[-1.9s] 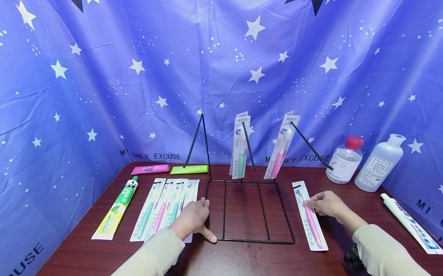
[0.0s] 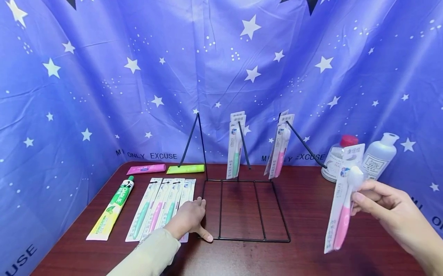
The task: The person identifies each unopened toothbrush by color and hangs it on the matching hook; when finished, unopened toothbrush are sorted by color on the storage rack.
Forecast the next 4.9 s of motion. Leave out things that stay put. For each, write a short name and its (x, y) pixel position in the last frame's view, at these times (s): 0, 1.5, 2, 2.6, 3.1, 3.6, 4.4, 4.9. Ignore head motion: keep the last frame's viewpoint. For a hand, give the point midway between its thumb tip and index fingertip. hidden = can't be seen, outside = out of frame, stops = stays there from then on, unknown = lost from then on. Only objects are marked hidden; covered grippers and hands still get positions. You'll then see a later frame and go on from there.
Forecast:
packaged pink toothbrush: (344, 199) (296, 175) (286, 158) (281, 150) stops
right hand: (358, 198) (306, 172) (296, 156) (290, 150) (299, 162) (298, 194) (282, 221) (281, 222)

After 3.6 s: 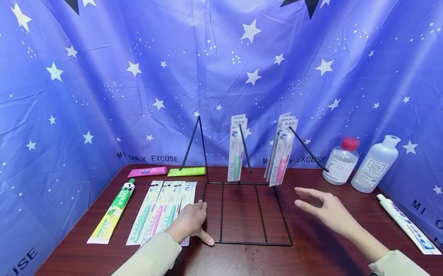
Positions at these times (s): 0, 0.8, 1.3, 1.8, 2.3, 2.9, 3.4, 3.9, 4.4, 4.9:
packaged green toothbrush: (145, 212) (145, 212) (145, 212) (145, 212) (145, 212) (145, 212) (145, 212) (145, 212) (145, 209) (139, 197)
left hand: (211, 225) (211, 225) (211, 225) (210, 220) (184, 193) (148, 198) (148, 206) (146, 207) (143, 209) (141, 192)
right hand: (300, 196) (283, 224) stops

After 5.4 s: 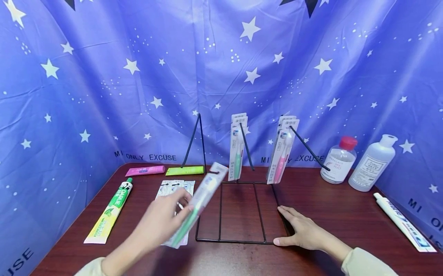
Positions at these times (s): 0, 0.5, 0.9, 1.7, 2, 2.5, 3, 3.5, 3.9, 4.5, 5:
packaged green toothbrush: (198, 204) (259, 221) (253, 207) (249, 203) (248, 201) (245, 193) (241, 183) (240, 175) (241, 169) (239, 157) (239, 153)
left hand: (195, 208) (246, 230) (248, 216) (245, 211) (245, 208) (243, 199) (240, 187) (239, 179) (240, 173) (238, 161) (237, 160)

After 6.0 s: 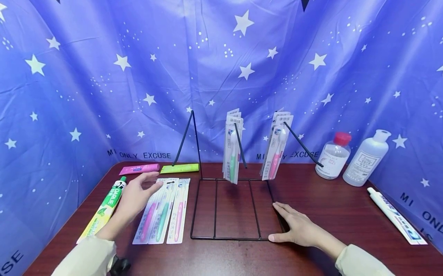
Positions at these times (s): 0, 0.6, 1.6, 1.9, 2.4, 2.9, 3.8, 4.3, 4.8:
packaged pink toothbrush: (150, 211) (150, 211) (150, 210) (149, 210) (148, 209) (159, 200) (259, 215) (301, 204) (295, 192)
left hand: (163, 178) (152, 205) (149, 206) (146, 207) (147, 203) (160, 194) (256, 221) (296, 213) (294, 196)

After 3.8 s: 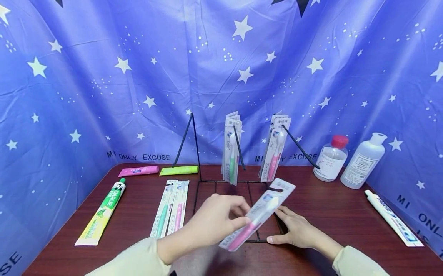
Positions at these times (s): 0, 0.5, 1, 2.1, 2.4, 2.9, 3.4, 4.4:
packaged pink toothbrush: (257, 215) (298, 205) (292, 193) (278, 157) stops
left hand: (254, 221) (294, 213) (292, 197) (279, 160) (273, 161) (253, 173) (194, 181) (165, 207)

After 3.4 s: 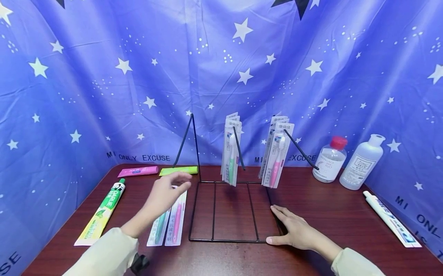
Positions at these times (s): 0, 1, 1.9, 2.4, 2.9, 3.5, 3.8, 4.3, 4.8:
packaged green toothbrush: (161, 220) (161, 220) (156, 212) (156, 212) (152, 209) (189, 203) (225, 214) (239, 204) (238, 199)
left hand: (194, 181) (164, 207) (160, 209) (157, 206) (154, 201) (191, 205) (220, 223) (237, 214) (239, 204)

